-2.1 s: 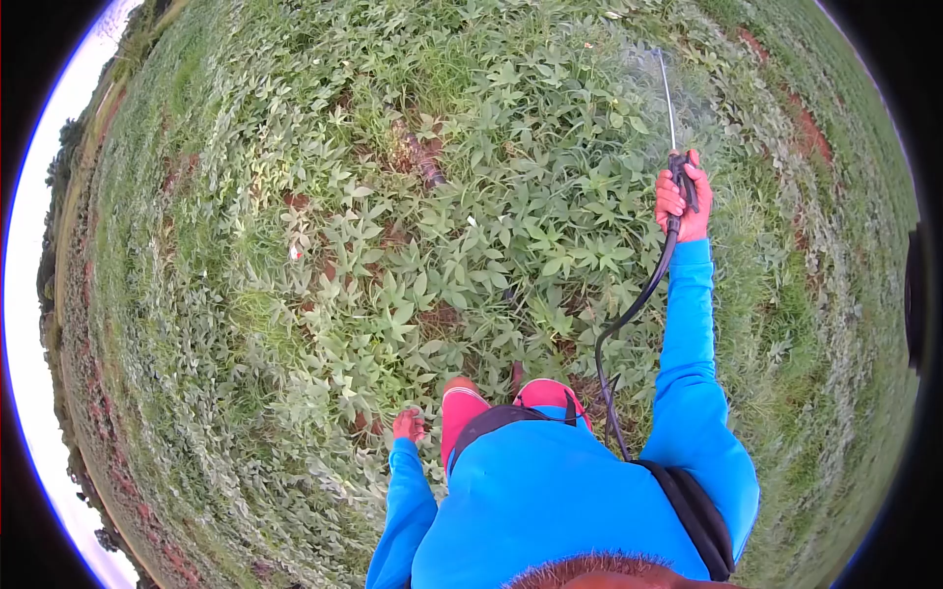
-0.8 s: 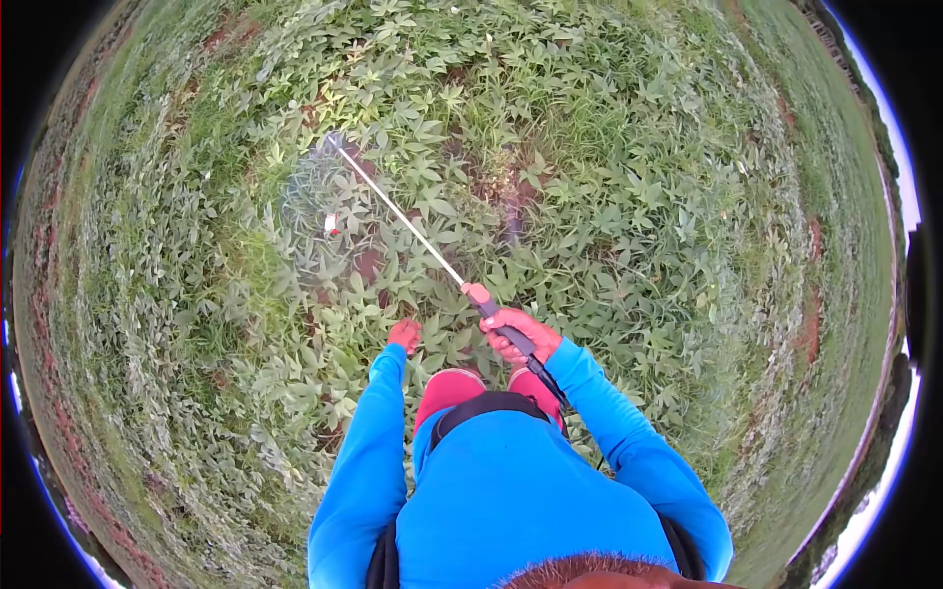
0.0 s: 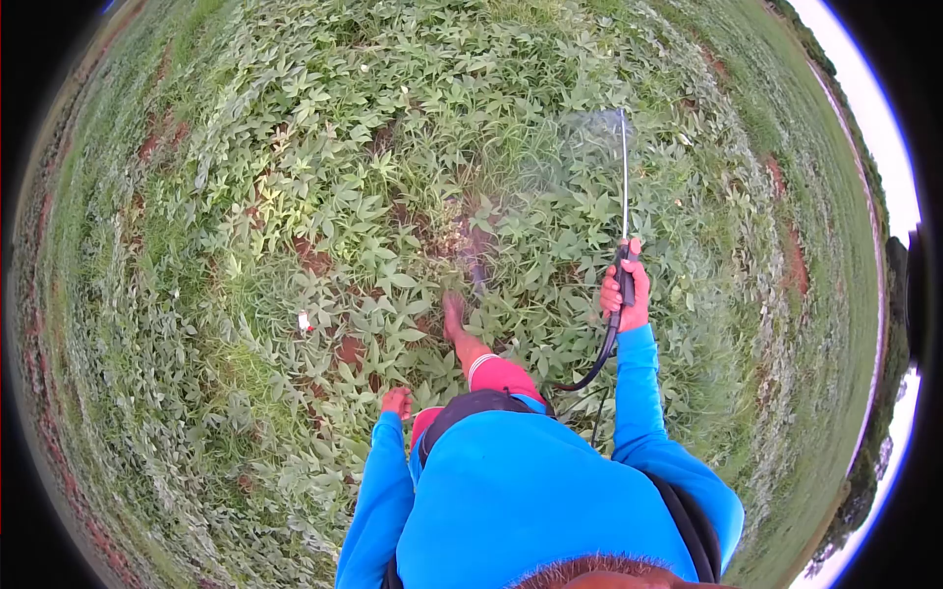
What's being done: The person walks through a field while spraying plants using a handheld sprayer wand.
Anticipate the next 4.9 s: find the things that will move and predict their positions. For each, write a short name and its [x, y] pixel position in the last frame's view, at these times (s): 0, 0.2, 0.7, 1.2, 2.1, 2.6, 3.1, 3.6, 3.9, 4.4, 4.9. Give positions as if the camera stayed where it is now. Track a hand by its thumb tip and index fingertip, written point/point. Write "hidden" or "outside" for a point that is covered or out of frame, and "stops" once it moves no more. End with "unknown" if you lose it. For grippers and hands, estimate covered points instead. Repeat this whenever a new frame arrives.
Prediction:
metal sprayer wand with black handle: [625, 218] [650, 184] [639, 102] [527, 109] [298, 71] [398, 42] outside outside outside [298, 7] outside
left hand: [403, 388]/[409, 390] [394, 364]/[400, 367] [368, 257]/[373, 263] [357, 279]/[361, 276] [342, 184]/[346, 190] [352, 189]/[357, 193] [356, 157]/[361, 163] [339, 154]/[343, 159] [344, 145]/[347, 151] [325, 94]/[327, 99] [310, 85]/[313, 92]
right hand: [627, 260]/[617, 272] [647, 217]/[635, 225] [647, 130]/[631, 131] [551, 150]/[544, 159] [336, 79]/[343, 87] [424, 54]/[424, 63] [522, 1]/[509, 6] outside outside [328, 3]/[330, 10] outside/[333, 0]

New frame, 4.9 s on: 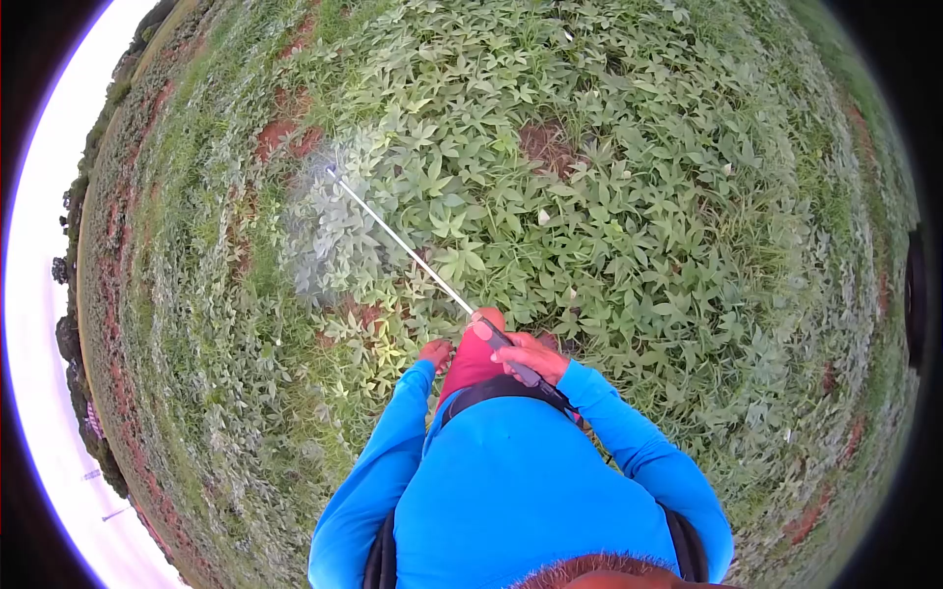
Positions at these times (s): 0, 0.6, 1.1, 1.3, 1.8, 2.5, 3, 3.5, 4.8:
metal sprayer wand with black handle: [454, 294] [643, 266] [798, 203] [827, 183] [766, 115] [564, 64] [483, 2] [600, 13] [755, 2]
left hand: [451, 344]/[453, 350] [499, 286]/[502, 290] [535, 215]/[536, 222] [525, 209]/[527, 215] [501, 202]/[503, 206] [512, 176]/[515, 182] [500, 91]/[501, 99] [487, 76]/[488, 83] [500, 57]/[500, 63]
right hand: [496, 356]/[496, 351] [655, 341]/[648, 345] [803, 255]/[787, 252] [834, 217]/[818, 213] [776, 153]/[761, 152] [602, 92]/[602, 104] [519, 17]/[516, 35] [632, 30]/[631, 42] [762, 12]/[751, 9]

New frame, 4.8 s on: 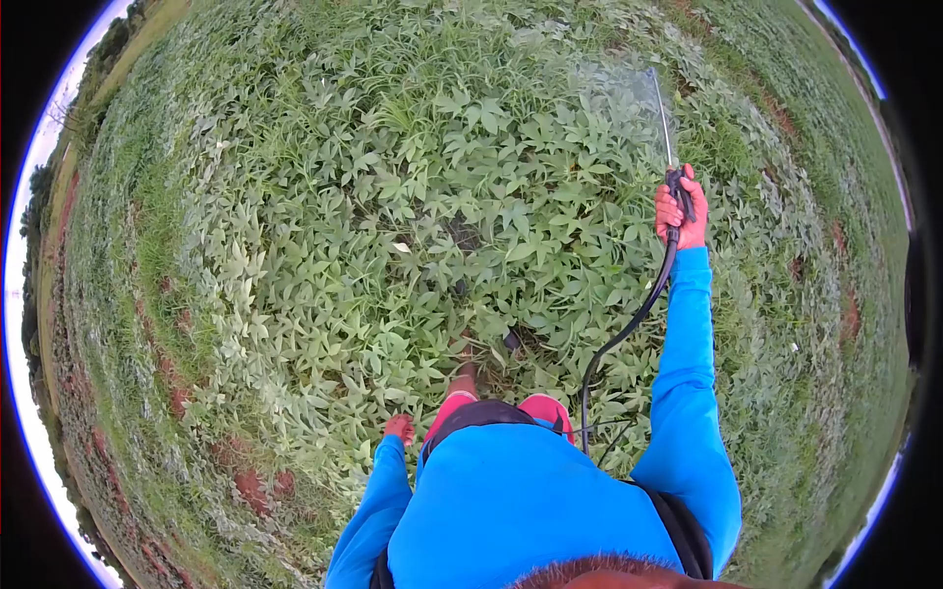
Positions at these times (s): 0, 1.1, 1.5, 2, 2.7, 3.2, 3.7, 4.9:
metal sprayer wand with black handle: [669, 155] [236, 294] [236, 231] [328, 91] outside [305, 30] [222, 126] [252, 42]
left hand: [405, 415]/[410, 418] [65, 295]/[90, 244] [86, 166]/[111, 141] [110, 87]/[127, 77] [116, 51]/[122, 51] [240, 157]/[246, 161] [278, 233]/[285, 238] [252, 152]/[256, 154]
right hand: [687, 178]/[672, 191] [270, 292]/[289, 295] [265, 218]/[278, 227] [348, 83]/[352, 95] outside [314, 38]/[311, 46] [240, 116]/[244, 123] [254, 33]/[256, 39]

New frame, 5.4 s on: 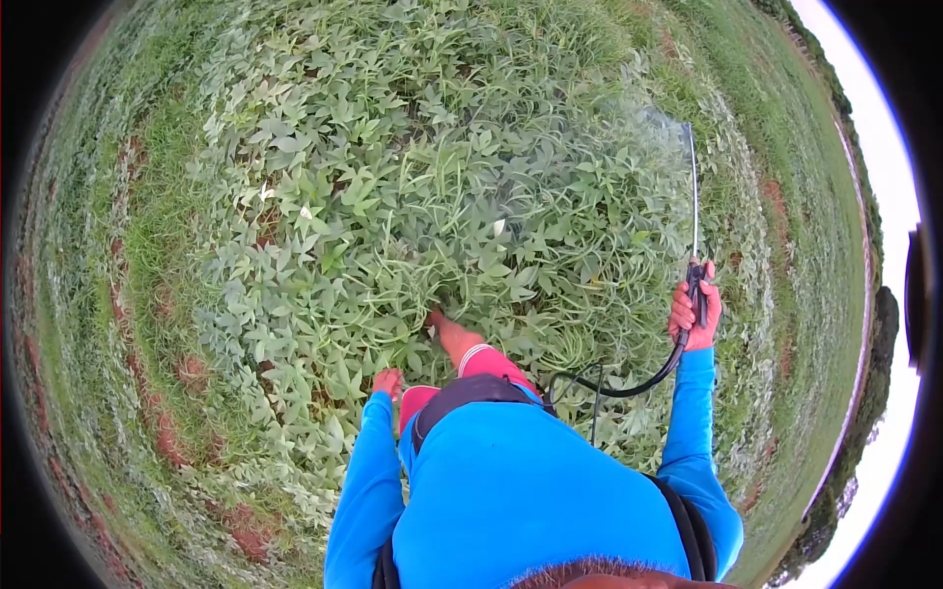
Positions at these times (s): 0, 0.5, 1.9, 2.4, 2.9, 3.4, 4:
metal sprayer wand with black handle: [695, 240] [704, 150] [288, 100] [395, 64] [522, 24] outside outside
left hand: [396, 371]/[400, 372] [370, 289]/[373, 295] [352, 240]/[357, 247] [318, 260]/[320, 266] [357, 187]/[361, 197] [370, 103]/[371, 111] [352, 96]/[354, 101]
right hand: [707, 280]/[689, 286] [709, 163]/[695, 171] [328, 120]/[331, 141] [420, 99]/[417, 118] [531, 57]/[525, 64] outside outside

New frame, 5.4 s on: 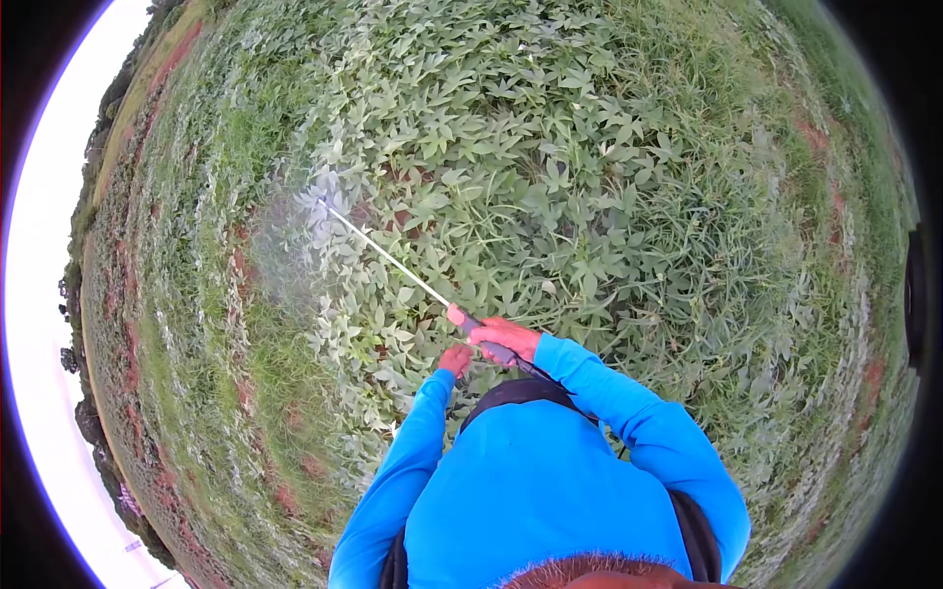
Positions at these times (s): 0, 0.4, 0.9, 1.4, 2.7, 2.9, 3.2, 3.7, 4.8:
metal sprayer wand with black handle: [430, 290] [564, 267] [753, 232] [799, 213] [440, 74] [414, 46] [479, 16] outside outside
left hand: [468, 350]/[471, 354] [484, 361]/[485, 367] [481, 338]/[483, 343] [460, 303]/[463, 308] [491, 183]/[493, 190] [481, 153]/[485, 161] [470, 130]/[474, 136] [471, 149]/[475, 157] [450, 47]/[453, 55]
right hand: [472, 338]/[478, 340] [584, 335]/[586, 340] [747, 282]/[732, 285] [794, 234]/[781, 234] [488, 92]/[492, 106] [460, 55]/[466, 70] [514, 28]/[517, 36] outside outside

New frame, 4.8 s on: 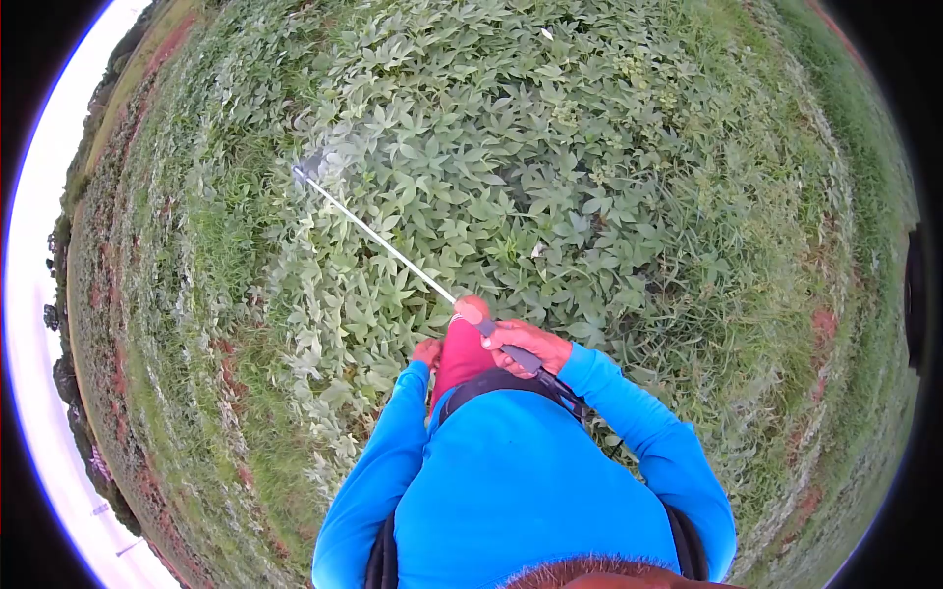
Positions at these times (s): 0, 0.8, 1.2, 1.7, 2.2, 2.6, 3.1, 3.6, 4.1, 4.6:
metal sprayer wand with black handle: [433, 284] [587, 217] [738, 208] [752, 138] [611, 68] [469, 36] [420, 6] outside outside outside
left hand: [439, 340]/[443, 344] [466, 271]/[470, 276] [476, 288]/[476, 295] [469, 234]/[472, 239] [463, 205]/[466, 211] [447, 213]/[451, 220] [441, 187]/[446, 194] [464, 111]/[467, 121] [478, 87]/[478, 97] outside
right hand: [492, 341]/[496, 347] [614, 288]/[610, 297] [739, 267]/[725, 269] [755, 171]/[740, 174] [647, 110]/[629, 116] [511, 66]/[503, 77] [455, 28]/[456, 39] [558, 3]/[554, 10] outside outside

